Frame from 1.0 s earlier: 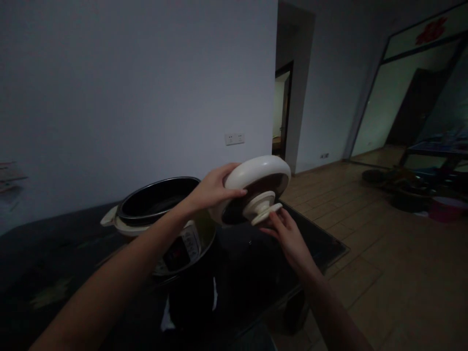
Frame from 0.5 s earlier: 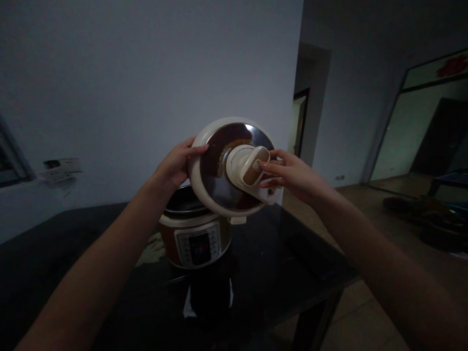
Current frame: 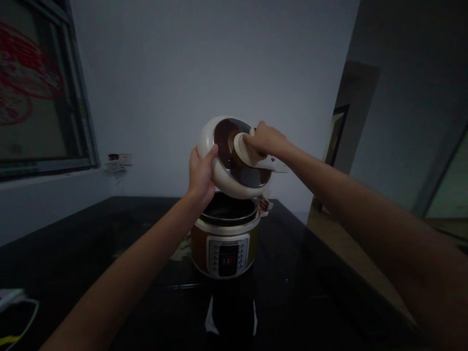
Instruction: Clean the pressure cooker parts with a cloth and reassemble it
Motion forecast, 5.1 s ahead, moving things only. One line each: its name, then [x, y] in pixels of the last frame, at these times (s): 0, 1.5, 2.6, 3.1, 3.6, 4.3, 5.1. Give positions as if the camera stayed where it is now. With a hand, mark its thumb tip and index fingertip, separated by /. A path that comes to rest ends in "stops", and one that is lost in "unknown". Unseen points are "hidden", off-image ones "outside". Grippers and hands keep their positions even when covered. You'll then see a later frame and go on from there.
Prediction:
cream and brown pressure cooker lid: [237, 158] [226, 201] [226, 207] [227, 207] [225, 210] stops
left hand: [218, 146]/[210, 143] [190, 196]/[194, 192] [194, 197]/[198, 194] stops
right hand: [243, 137]/[257, 132] [220, 181]/[222, 180] [215, 187]/[218, 186] [215, 189]/[218, 186] [212, 187]/[222, 185] stops

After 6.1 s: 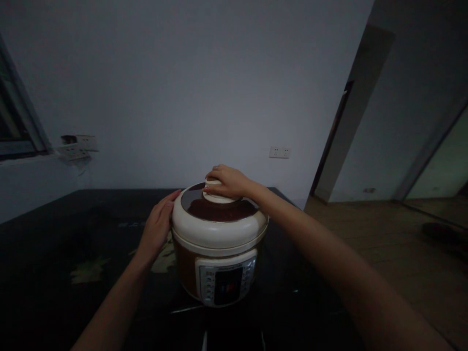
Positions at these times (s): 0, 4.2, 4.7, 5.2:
cream and brown pressure cooker lid: [219, 213] [283, 201] stops
brown pressure cooker body: [218, 270] [283, 247] stops

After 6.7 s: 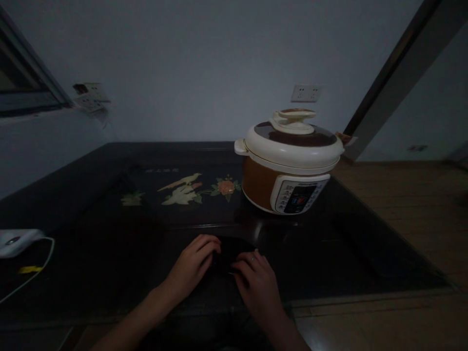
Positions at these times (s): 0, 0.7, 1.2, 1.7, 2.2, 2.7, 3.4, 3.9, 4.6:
black cloth with white edges: [229, 257] [230, 261] [248, 256] [295, 251] [293, 252] [294, 251] [290, 249] [297, 251] [299, 243]
left hand: [209, 253]/[221, 255] [221, 265]/[235, 244] [233, 266]/[250, 246] [278, 251]/[293, 241] [280, 251]/[295, 249] [287, 245]/[294, 245] [278, 245]/[288, 246] [297, 268]/[302, 242] [297, 259]/[301, 239]
right hand: [239, 271]/[231, 268] [228, 279]/[229, 272] [260, 269]/[255, 271] [313, 270]/[310, 267] [305, 254]/[297, 242] [306, 256]/[296, 241] [307, 254]/[299, 239] [306, 251]/[300, 232] [307, 245]/[300, 227]

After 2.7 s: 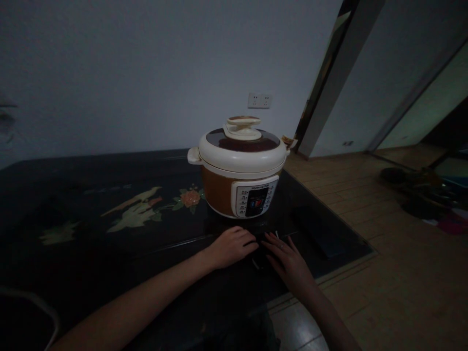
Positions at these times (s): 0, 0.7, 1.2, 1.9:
left hand: [251, 249]/[258, 247] [241, 251]/[251, 251] [261, 270]/[265, 242] [261, 261]/[264, 239]
right hand: [269, 255]/[260, 243] [270, 253]/[262, 240] [270, 250]/[263, 232] [271, 243]/[264, 227]

